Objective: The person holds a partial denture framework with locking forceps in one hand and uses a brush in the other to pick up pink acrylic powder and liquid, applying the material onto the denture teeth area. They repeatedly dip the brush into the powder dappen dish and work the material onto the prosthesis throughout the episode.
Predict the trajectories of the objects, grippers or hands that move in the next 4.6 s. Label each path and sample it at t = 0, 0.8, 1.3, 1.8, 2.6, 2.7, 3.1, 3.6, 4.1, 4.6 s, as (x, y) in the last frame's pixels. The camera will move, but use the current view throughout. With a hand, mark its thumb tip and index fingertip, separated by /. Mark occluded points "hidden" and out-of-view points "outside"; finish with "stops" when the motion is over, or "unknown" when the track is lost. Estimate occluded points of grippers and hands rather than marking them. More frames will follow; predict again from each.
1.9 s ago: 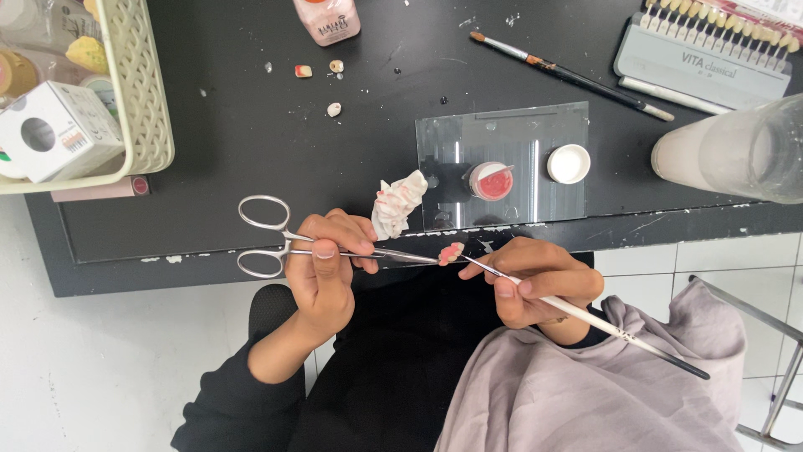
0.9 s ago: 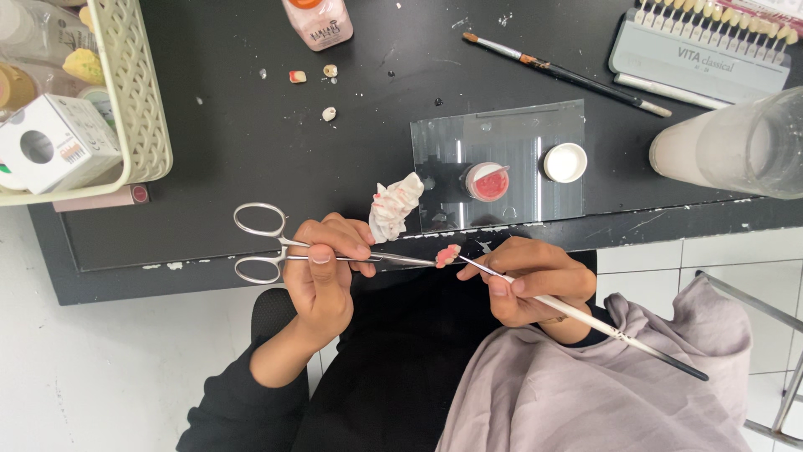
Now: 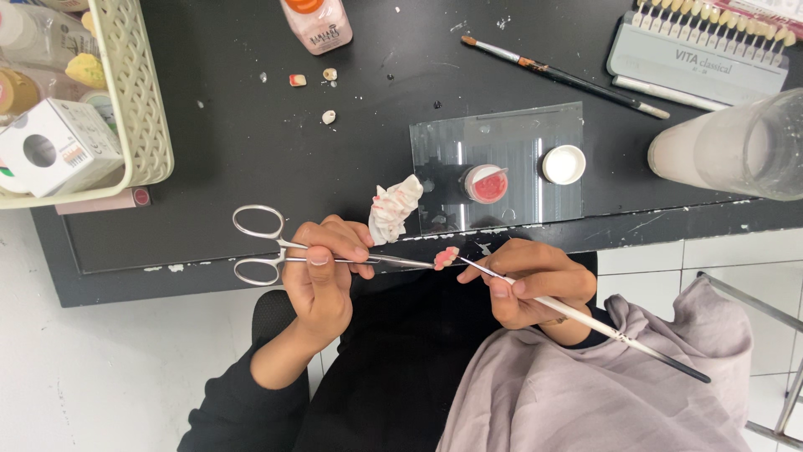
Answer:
white-handled fine brush: (585, 319) (579, 316) (575, 317) (575, 316) (573, 314) (572, 314) (602, 303) (628, 258) (629, 257) (628, 263)
right hand: (497, 274)/(517, 278) (495, 275)/(519, 277) (492, 277)/(517, 277) (492, 276)/(518, 278) (501, 272)/(522, 270) (500, 273)/(521, 271) (520, 251)/(562, 251) (539, 197)/(576, 202) stops

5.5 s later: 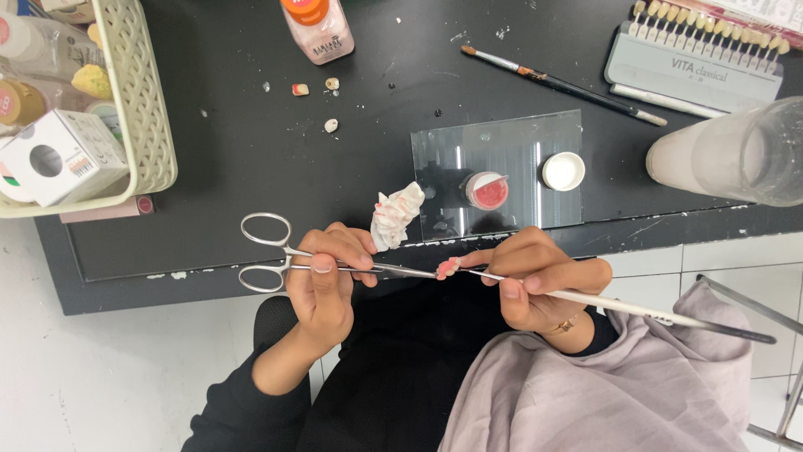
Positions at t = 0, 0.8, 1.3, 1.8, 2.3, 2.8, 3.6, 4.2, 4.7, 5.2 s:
white-handled fine brush: (611, 304) (595, 319) (591, 323) (534, 321) (525, 327) stops
right hand: (504, 271)/(534, 268) (495, 280)/(525, 280) (483, 283)/(513, 286) (481, 283)/(513, 289) (467, 281)/(498, 291) (470, 278)/(500, 289) stops

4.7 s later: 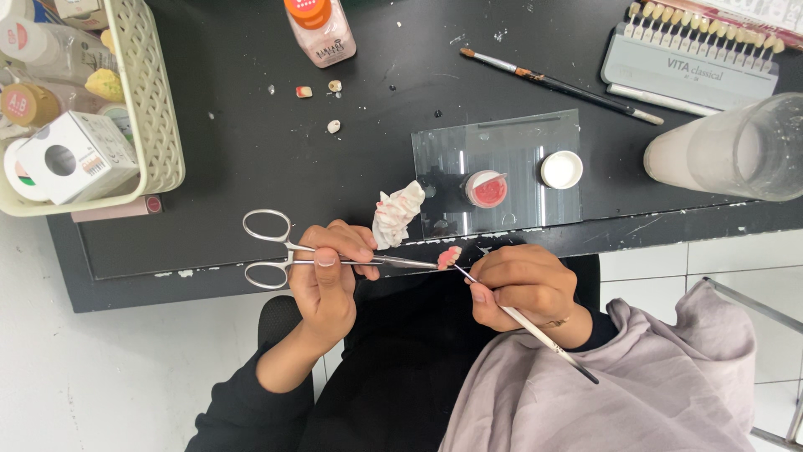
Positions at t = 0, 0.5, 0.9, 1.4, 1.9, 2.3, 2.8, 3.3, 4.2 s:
pink partial denture with teeth: (448, 257) (449, 257) (448, 257) (449, 246) (446, 237) stops
white-handled fine brush: (526, 323) (527, 324) (530, 326) (523, 315) (522, 309) (514, 311) (514, 311) (516, 312) (526, 311)
right hand: (470, 276)/(497, 287) (473, 274)/(502, 286) (479, 273)/(504, 286) (469, 285)/(497, 290) (481, 277)/(505, 281) (472, 275)/(495, 282) (469, 274)/(493, 282) (472, 273)/(495, 281) (491, 274)/(509, 278)

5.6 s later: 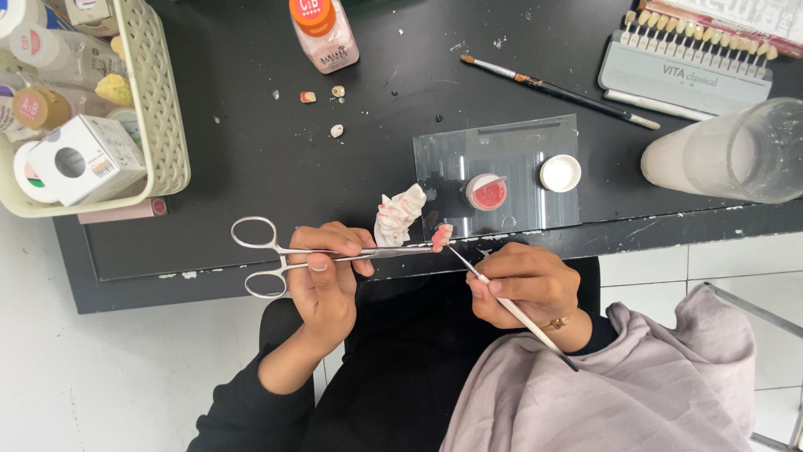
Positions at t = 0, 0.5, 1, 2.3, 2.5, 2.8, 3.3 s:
pink partial denture with teeth: (442, 237) (442, 238) (442, 237) (425, 218) (425, 218) (427, 217) (436, 229)
white-handled fine brush: (513, 309) (512, 308) (513, 307) (502, 282) (508, 283) (545, 285) (535, 298)
left hand: (318, 261)/(347, 249) (318, 261)/(347, 249) (318, 262)/(348, 250) (303, 263)/(332, 247) (302, 263)/(332, 247) (307, 260)/(334, 245) (315, 258)/(342, 250)
right hand: (471, 277)/(497, 279) (470, 277)/(495, 279) (476, 278)/(502, 280) (434, 256)/(452, 249) (442, 257)/(460, 254) (497, 273)/(495, 259) (495, 275)/(515, 264)

